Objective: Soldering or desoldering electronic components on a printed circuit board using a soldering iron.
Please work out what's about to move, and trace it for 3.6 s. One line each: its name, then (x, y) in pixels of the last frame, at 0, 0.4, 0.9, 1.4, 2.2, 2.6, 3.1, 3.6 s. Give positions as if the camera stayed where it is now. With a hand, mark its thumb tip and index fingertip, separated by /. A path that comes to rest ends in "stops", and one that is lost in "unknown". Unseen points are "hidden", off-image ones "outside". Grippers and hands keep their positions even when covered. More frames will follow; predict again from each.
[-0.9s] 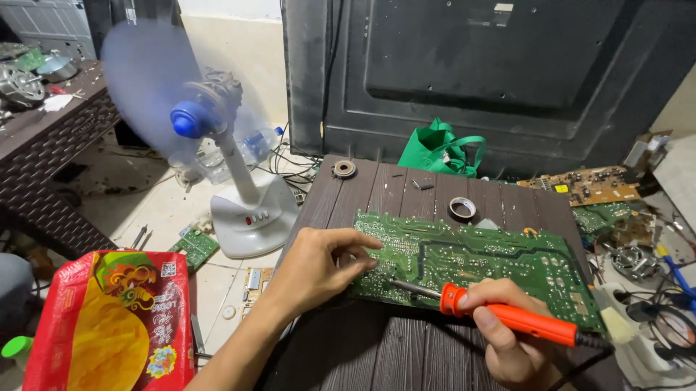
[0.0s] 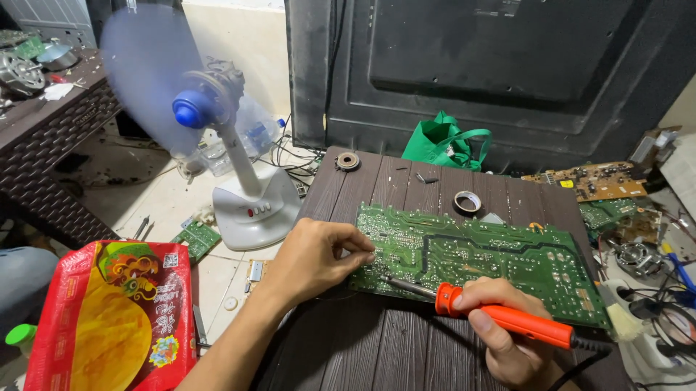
left hand: (370, 258)/(372, 253) (373, 259)/(373, 254) (371, 261)/(371, 256) (373, 263)/(372, 256) (384, 320)/(373, 310) (364, 294)/(363, 278) (373, 294)/(364, 289) (369, 291)/(364, 297)

